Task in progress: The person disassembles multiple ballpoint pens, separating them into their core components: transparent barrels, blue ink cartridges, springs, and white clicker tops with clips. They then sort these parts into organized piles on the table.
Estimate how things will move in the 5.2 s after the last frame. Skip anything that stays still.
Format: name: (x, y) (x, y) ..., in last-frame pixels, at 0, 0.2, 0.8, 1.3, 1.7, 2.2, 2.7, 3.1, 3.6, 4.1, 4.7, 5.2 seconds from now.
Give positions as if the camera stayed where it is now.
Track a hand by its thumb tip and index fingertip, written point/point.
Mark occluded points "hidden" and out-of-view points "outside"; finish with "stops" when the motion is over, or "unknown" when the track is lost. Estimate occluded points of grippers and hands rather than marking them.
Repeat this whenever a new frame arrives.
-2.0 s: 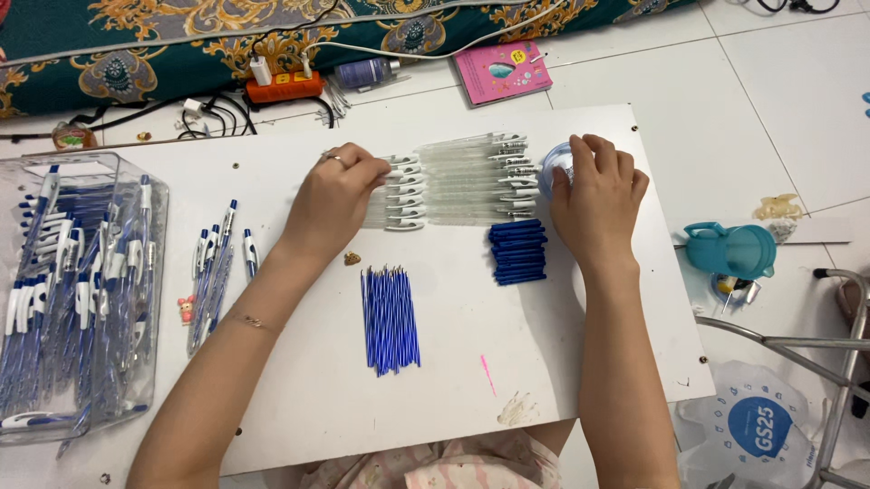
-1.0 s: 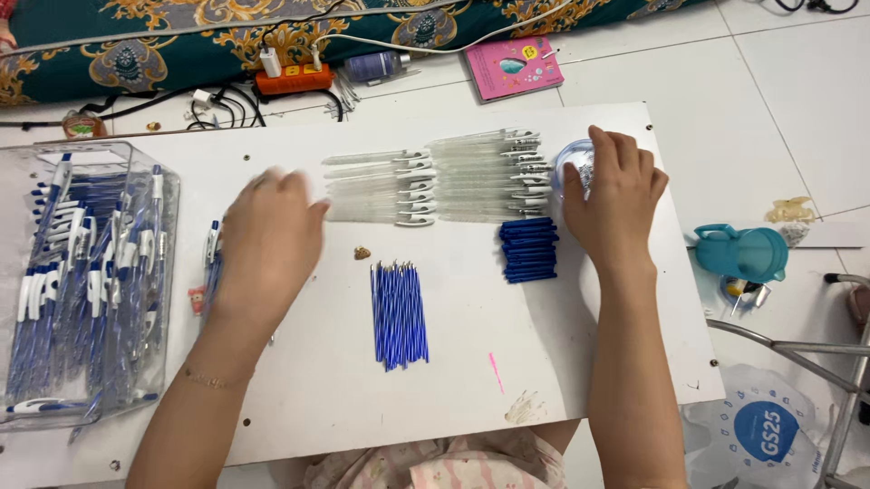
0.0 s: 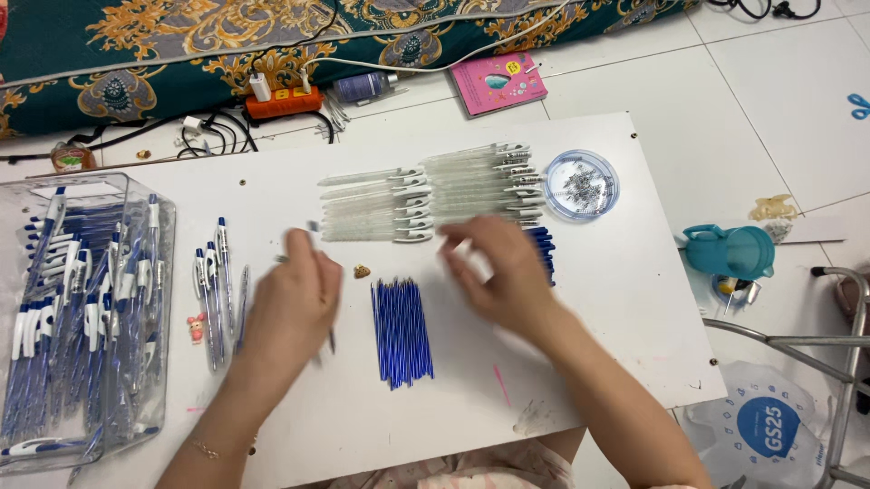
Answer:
clear ballpoint pen with white clip: (322, 288) (383, 285) (386, 298) (393, 315) (390, 311) (383, 306) (386, 312) (373, 302) (337, 307) (320, 298) (316, 297) (304, 294)
blue pen clicker: hidden hidden hidden (432, 289) (428, 283) (532, 231) (534, 237) hidden hidden hidden hidden hidden
blue ink cartridge: hidden hidden hidden hidden hidden hidden hidden hidden hidden (422, 263) (447, 290) (376, 339)
left hand: (315, 255)/(314, 258) (389, 300)/(397, 287) (402, 295)/(409, 291) (401, 293)/(433, 288) (397, 290)/(427, 278) (395, 287)/(426, 281) (399, 291)/(430, 286) (408, 294)/(421, 279) (411, 296)/(418, 281) (389, 278)/(380, 279) (372, 269)/(368, 283) (303, 227)/(310, 225)
right hand: (445, 253)/(438, 233) (413, 292)/(405, 295) (428, 276)/(429, 292) (442, 273)/(435, 289) (440, 276)/(432, 278) (540, 230)/(544, 230) (533, 249)/(534, 244) (490, 246)/(491, 236) (408, 303)/(408, 295) (460, 248)/(453, 248) (480, 320)/(450, 302) (388, 353)/(393, 350)

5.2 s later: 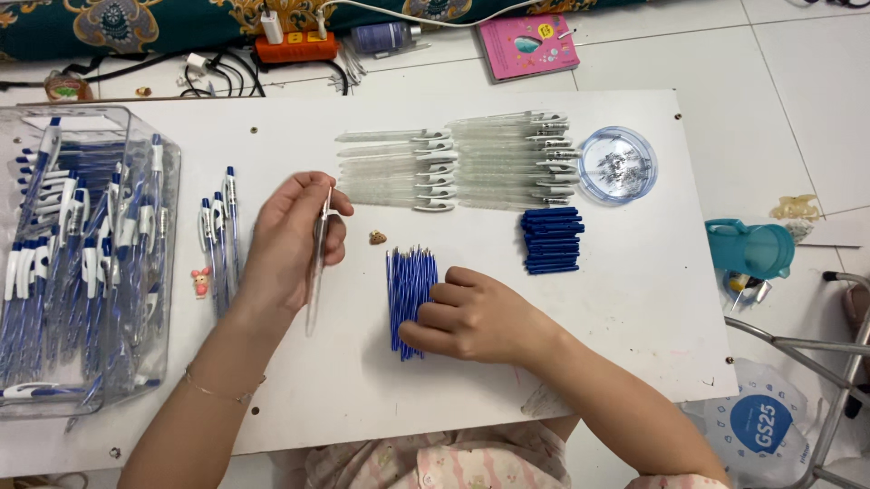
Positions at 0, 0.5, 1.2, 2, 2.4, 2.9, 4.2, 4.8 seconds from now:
clear ballpoint pen with white clip: (319, 258) (337, 232) (464, 291) (527, 265) (463, 294) (649, 144) (670, 123) hidden
blue ink cartridge: (394, 312) (388, 308) (373, 344) (373, 344) (373, 344) (375, 328) (388, 297) hidden
left hand: (321, 186)/(329, 185) (342, 191)/(353, 195) (424, 256)/(436, 257) (422, 267)/(432, 255) (429, 267)/(421, 251) (352, 302)/(358, 305) (377, 289)/(380, 293) (385, 277)/(409, 271)
right hand: (403, 327)/(409, 324) (417, 328)/(397, 343) (427, 285)/(424, 249) (511, 239)/(484, 269) (442, 268)/(432, 266) (645, 154)/(651, 143) (675, 143)/(678, 124) (532, 171)/(524, 156)

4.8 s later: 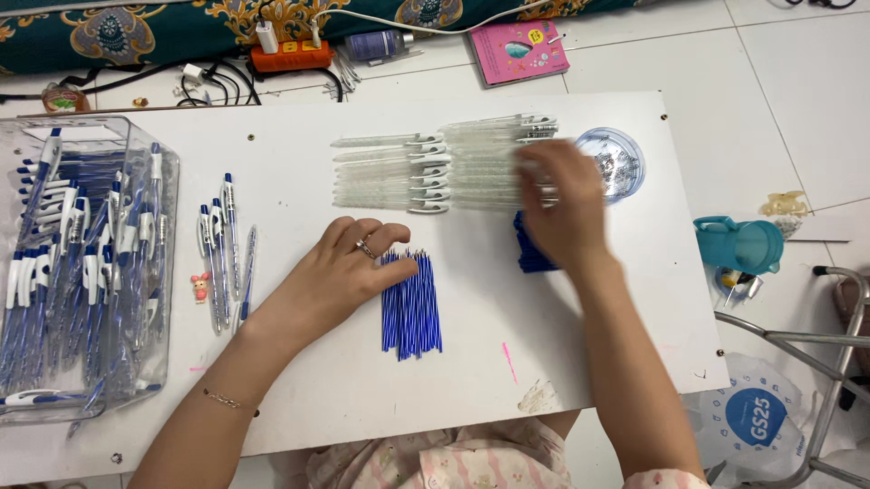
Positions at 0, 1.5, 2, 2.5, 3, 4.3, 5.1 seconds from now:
clear ballpoint pen with white clip: (249, 281) (391, 238) (333, 222) (379, 236) (394, 254) (398, 263) hidden
left hand: (384, 274)/(407, 268) (394, 243)/(406, 214) (327, 213)/(260, 169) (384, 222)/(388, 221) (408, 254)/(417, 255) (420, 267)/(419, 251) (384, 249)/(428, 217)
right hand: (524, 168)/(516, 153) (409, 246)/(395, 242) (414, 255)/(406, 278) (446, 225)/(441, 247) (456, 231)/(460, 248) (451, 223)/(459, 257) (570, 151)/(580, 150)

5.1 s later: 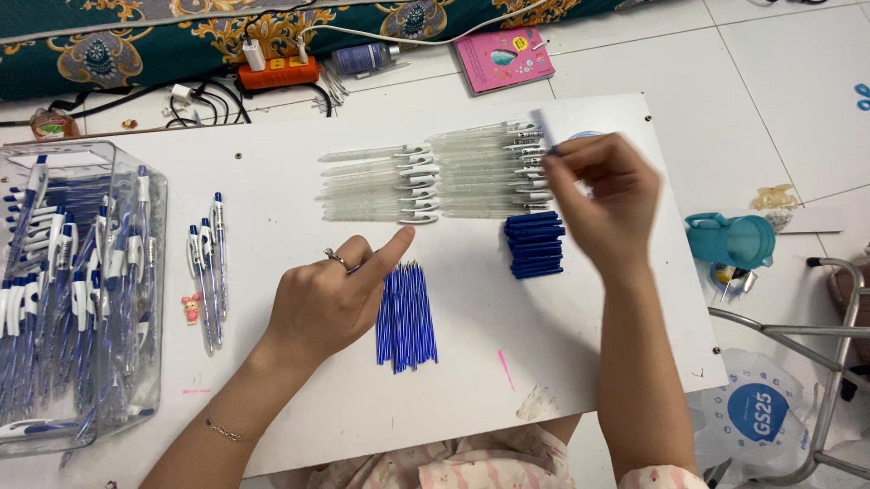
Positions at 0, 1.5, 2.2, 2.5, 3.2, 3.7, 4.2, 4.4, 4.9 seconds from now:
clear ballpoint pen with white clip: hidden (359, 288) (447, 274) (501, 193) (464, 222) (598, 147) (417, 184) (378, 189) hidden
blue ink cartridge: hidden hidden hidden (427, 277) (420, 283) (384, 295) hidden hidden hidden
left hand: (369, 266)/(410, 232) (340, 228)/(356, 219) (390, 254)/(409, 264) (415, 282)/(438, 289) (418, 288)/(435, 291) (389, 304)/(378, 328) (390, 303)/(376, 337) (361, 282)/(349, 313) (257, 262)/(235, 253)
right hand: (549, 161)/(559, 159) (407, 291)/(380, 274) (416, 273)/(398, 262) (473, 222)/(458, 230) (432, 253)/(430, 247) (601, 171)/(620, 167) (439, 203)/(426, 191) (404, 206)/(391, 202) (404, 211)/(393, 200)

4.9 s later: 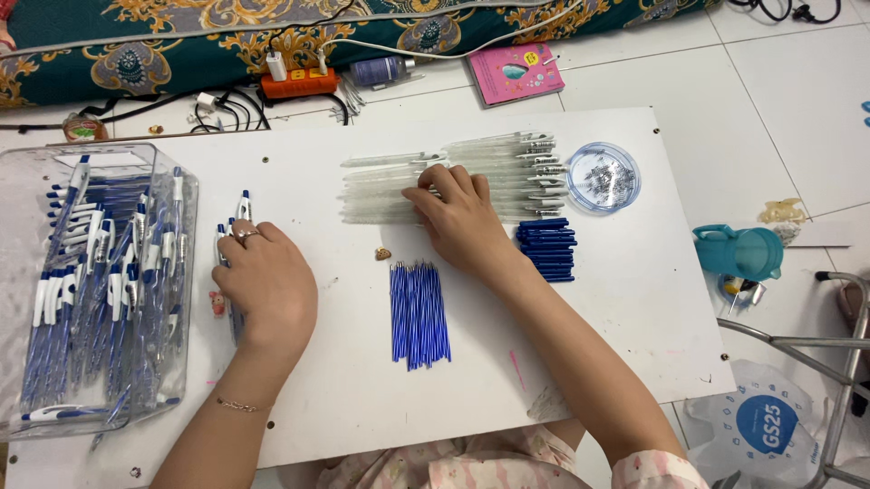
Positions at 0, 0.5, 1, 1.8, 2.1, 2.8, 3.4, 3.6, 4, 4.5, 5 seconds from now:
clear ballpoint pen with white clip: (243, 238) (316, 218) (397, 257) (401, 259) (403, 260) (382, 270) (391, 271) (392, 272) (377, 290) (398, 309) (451, 248)
blue pen clicker: hidden hidden hidden hidden (447, 239) (463, 220) (554, 221) (552, 220) hidden hidden hidden
left hand: (279, 256)/(259, 247) (313, 235)/(309, 205) (389, 252)/(410, 239) (403, 258)/(420, 245) (389, 267)/(428, 242) (382, 262)/(418, 235) (390, 264)/(424, 242) (405, 271)/(426, 244) (390, 259)/(409, 231) (383, 251)/(395, 242) (413, 268)/(436, 269)
right hand: (421, 209)/(412, 198) (419, 230)/(410, 209) (440, 215)/(444, 238) (448, 233)/(451, 238) (459, 236)/(459, 235) (493, 198)/(479, 208) (560, 233)/(559, 222) (563, 231)/(559, 221) (482, 234)/(464, 205) (393, 305)/(389, 297) (435, 266)/(432, 258)

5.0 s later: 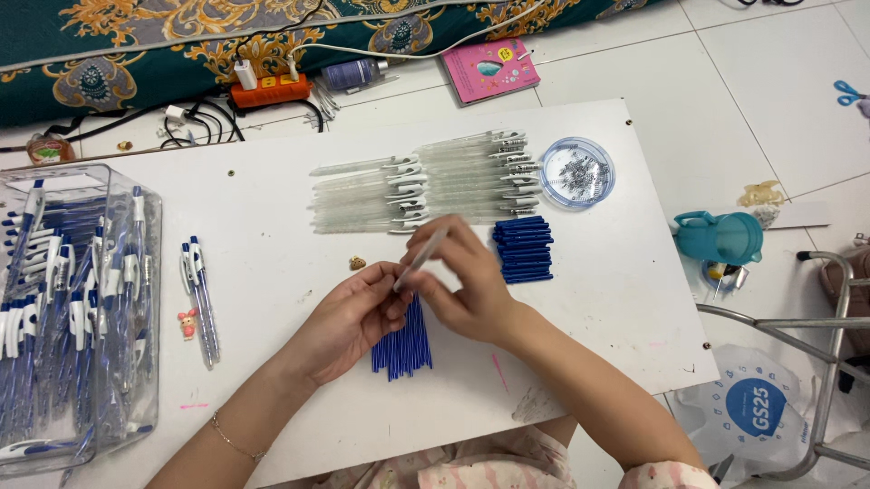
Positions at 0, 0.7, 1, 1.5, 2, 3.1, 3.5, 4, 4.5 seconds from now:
clear ballpoint pen with white clip: (420, 258) (466, 225) (477, 188) (621, 112) (545, 205) (423, 206) hidden hidden hidden
clear ballpoint pen with white clip: (205, 296) (205, 296) (205, 296) (205, 296) (205, 296) (196, 264) (193, 254) (248, 221) (337, 287)
blue ink cartridge: hidden (420, 259) (429, 272) (397, 320) hidden hidden hidden hidden hidden
left hand: (389, 278)/(413, 277) (402, 292)/(423, 292) (417, 306)/(424, 307) (390, 333)/(382, 353) (397, 342)/(385, 362) (216, 284)/(196, 260) (216, 283)/(205, 260) (264, 246)/(249, 204) (376, 271)/(390, 262)
right hand: (407, 277)/(404, 268) (447, 224)/(442, 206) (439, 219)/(441, 226) (572, 137)/(596, 130) (526, 214)/(524, 210) (429, 215)/(423, 209) (382, 198)/(381, 201) (398, 224)/(393, 211) (399, 248)/(400, 254)

